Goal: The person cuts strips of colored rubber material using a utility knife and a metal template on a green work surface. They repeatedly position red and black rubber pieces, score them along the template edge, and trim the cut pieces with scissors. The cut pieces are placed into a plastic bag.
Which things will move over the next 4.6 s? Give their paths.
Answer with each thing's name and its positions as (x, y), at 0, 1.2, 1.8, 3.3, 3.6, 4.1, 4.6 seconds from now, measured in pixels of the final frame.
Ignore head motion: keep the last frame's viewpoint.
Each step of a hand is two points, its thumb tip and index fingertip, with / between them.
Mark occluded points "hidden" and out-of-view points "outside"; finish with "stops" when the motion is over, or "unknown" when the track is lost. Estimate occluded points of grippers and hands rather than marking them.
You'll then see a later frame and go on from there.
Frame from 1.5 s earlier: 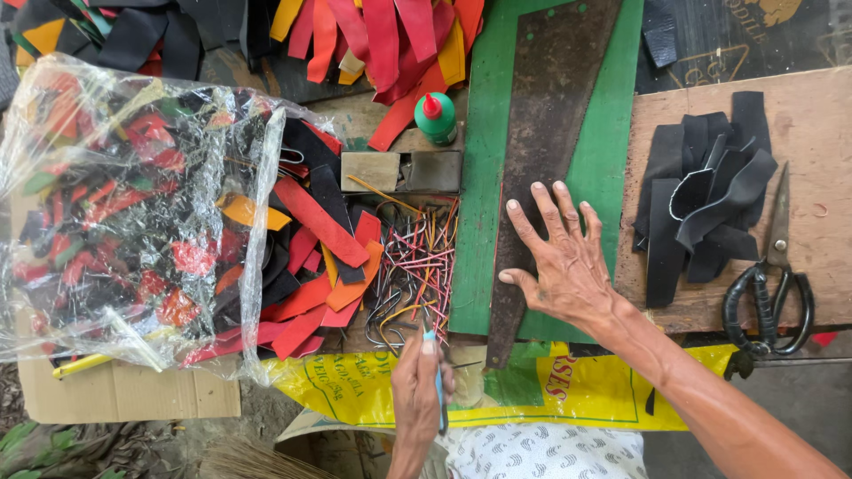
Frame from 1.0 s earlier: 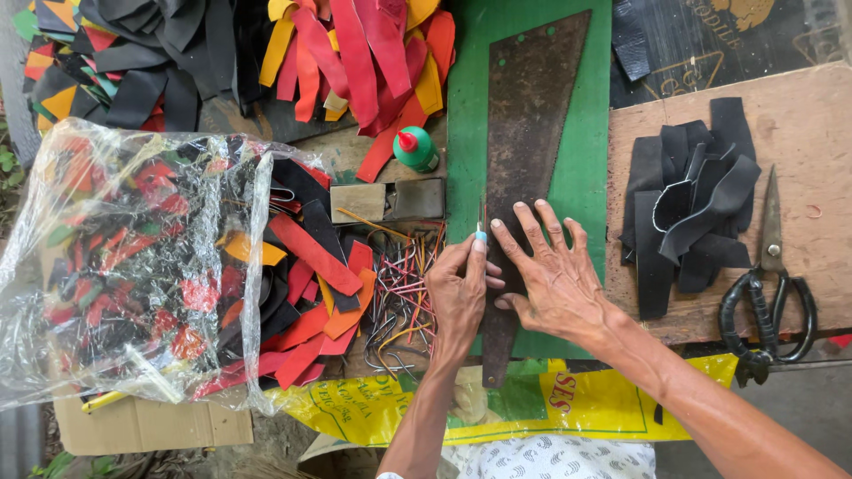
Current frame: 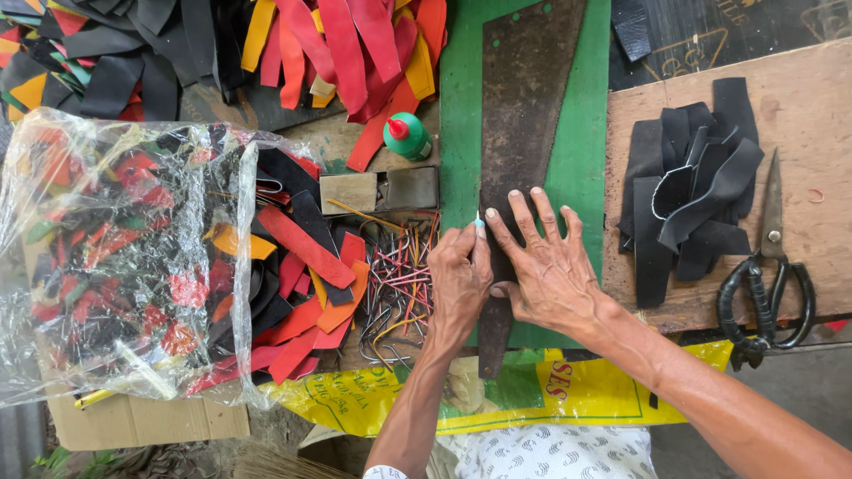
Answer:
light blue utility knife: (479, 229) (466, 328) (479, 227) (468, 264) (433, 287) (393, 241) (416, 252)
left hand: (480, 231)/(482, 229) (466, 334)/(467, 321) (479, 229)/(480, 223) (469, 268)/(466, 253) (436, 293)/(437, 276) (397, 225)/(416, 239) (396, 227)/(413, 244)

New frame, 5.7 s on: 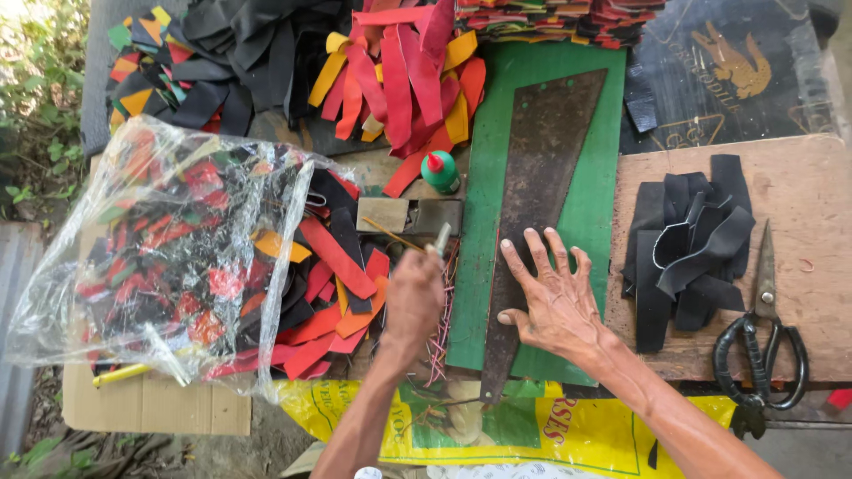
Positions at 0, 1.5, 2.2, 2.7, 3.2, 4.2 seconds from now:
light blue utility knife: (438, 247) (494, 259) (497, 257) (498, 258) (499, 262) (480, 308)
left hand: (431, 253)/(430, 248) (496, 263)/(500, 254) (500, 261)/(502, 258) (501, 262)/(502, 261) (500, 268)/(504, 267) (480, 315)/(481, 303)
right hand: (505, 318)/(504, 242) (513, 313)/(508, 240) (514, 316)/(510, 242) (518, 317)/(510, 242) (523, 318)/(510, 242) (509, 320)/(507, 244)

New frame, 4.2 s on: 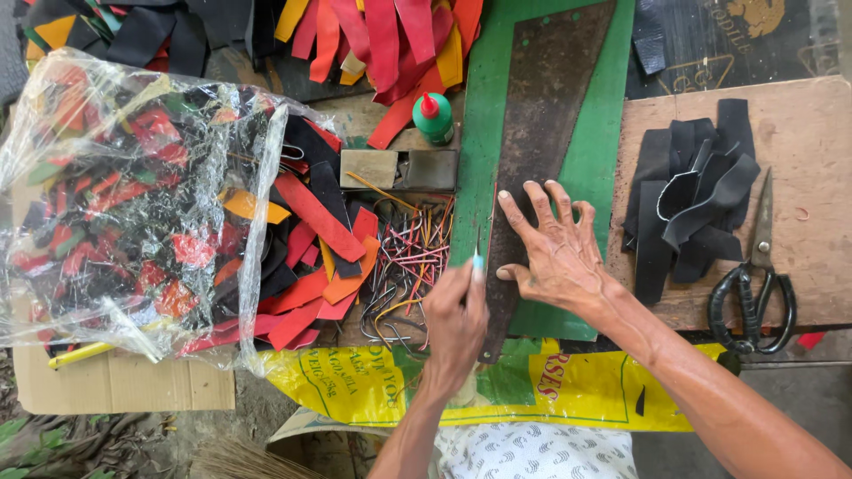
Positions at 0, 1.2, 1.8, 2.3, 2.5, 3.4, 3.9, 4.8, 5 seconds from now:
light blue utility knife: (477, 266) (490, 217) (489, 230) (484, 315) (473, 309) (488, 220) (490, 213) (485, 299) (482, 309)
left hand: (477, 274)/(477, 261) (497, 216)/(498, 215) (495, 235)/(496, 236) (485, 317)/(489, 307) (476, 310)/(476, 297) (496, 221)/(497, 218) (496, 214)/(499, 214) (488, 308)/(491, 308) (486, 316)/(488, 316)

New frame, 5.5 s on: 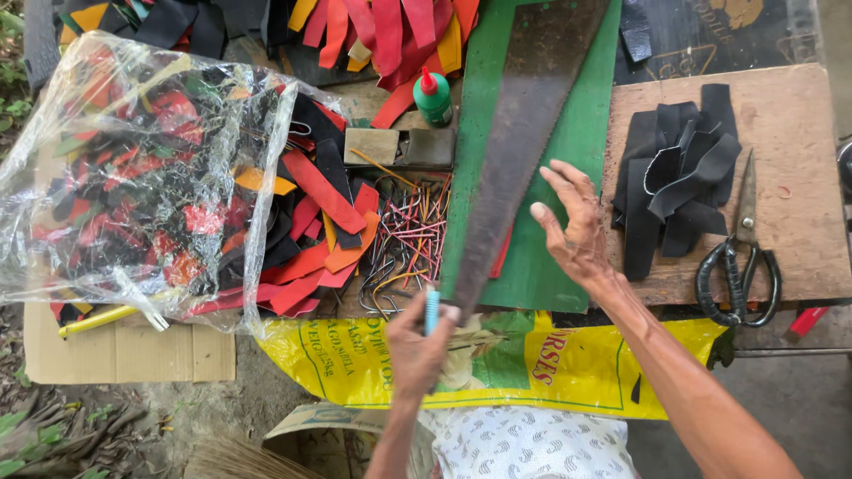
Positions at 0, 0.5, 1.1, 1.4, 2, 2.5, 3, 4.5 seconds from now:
light blue utility knife: (431, 310) (373, 285) (450, 290) (450, 275) (456, 265) (456, 265) (456, 265) (395, 295)
metal saw blade template: (522, 126) (505, 113) (546, 118) (546, 118) (546, 118) (546, 118) (546, 118) (519, 96)
red rubber strip: (502, 253) (507, 235) (590, 249) (534, 272) (350, 18) stops
red rubber strip: (324, 192) (324, 192) (324, 192) (324, 192) (311, 190) (300, 189) (519, 239) (560, 220)
left hand: (453, 306)/(445, 282) (390, 280)/(374, 255) (467, 290)/(451, 267) (508, 284)/(489, 253) (339, 142)/(310, 125) (314, 213)/(289, 195) (515, 284)/(514, 262) (420, 273)/(418, 250)
right hand: (526, 210)/(539, 166) (507, 231)/(520, 181) (599, 242)/(609, 197) (546, 254)/(552, 200) (542, 252)/(551, 212) (526, 264)/(532, 225) (530, 219)/(526, 215) (552, 243)/(556, 212)

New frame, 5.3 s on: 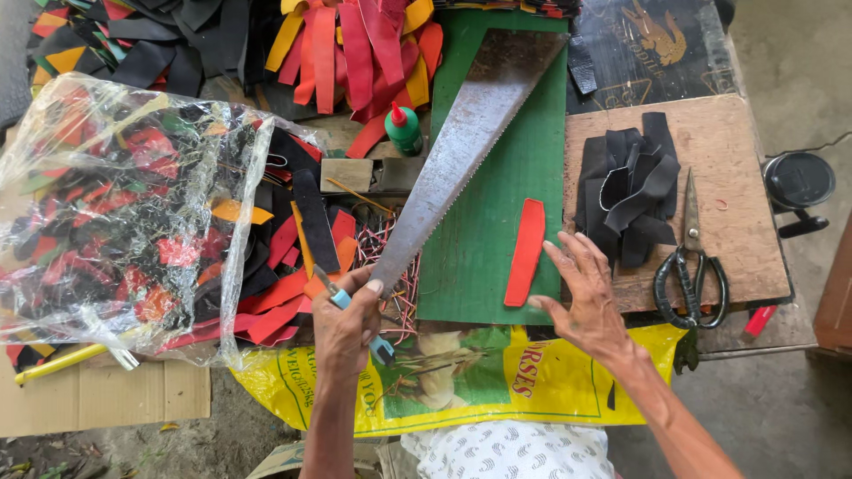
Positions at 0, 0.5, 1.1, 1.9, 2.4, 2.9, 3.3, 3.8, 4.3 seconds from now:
light blue utility knife: (349, 309) (363, 323) (443, 368) (441, 357) stops
metal saw blade template: (471, 133) (469, 139) (496, 171) (507, 155) stops
left hand: (377, 283)/(383, 270) (387, 293)/(395, 286) (470, 346)/(476, 343) (471, 335)/(475, 346) stops
right hand: (534, 297)/(547, 247) (484, 297)/(490, 237) (497, 244)/(505, 206) (486, 234)/(488, 196) (486, 233)/(488, 196) (461, 282)/(477, 210) (463, 279)/(477, 215) (472, 259)/(479, 210) (475, 256)/(479, 208)

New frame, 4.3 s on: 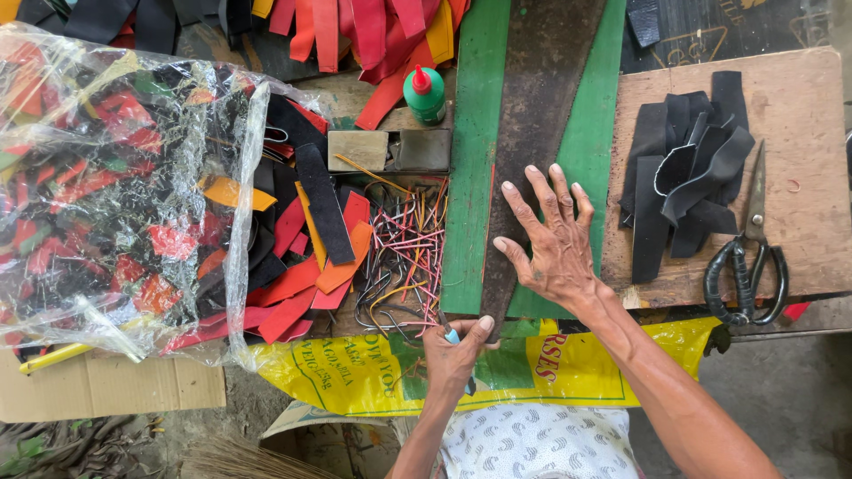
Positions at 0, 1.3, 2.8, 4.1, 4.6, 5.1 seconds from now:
light blue utility knife: (454, 341) (412, 361) (396, 174) (412, 180) (410, 178) (403, 172)
green bottle with red cap: (425, 94) (425, 94) (444, 98) (433, 64) (415, 90) (408, 93)
left hand: (488, 320)/(489, 329) (445, 342)/(439, 327) (404, 191)/(396, 183) stops
right hand: (498, 242)/(506, 187) (498, 258)/(504, 180) (455, 113)/(428, 97) (435, 106)/(428, 43) (420, 127)/(406, 70) (419, 127)/(400, 71)

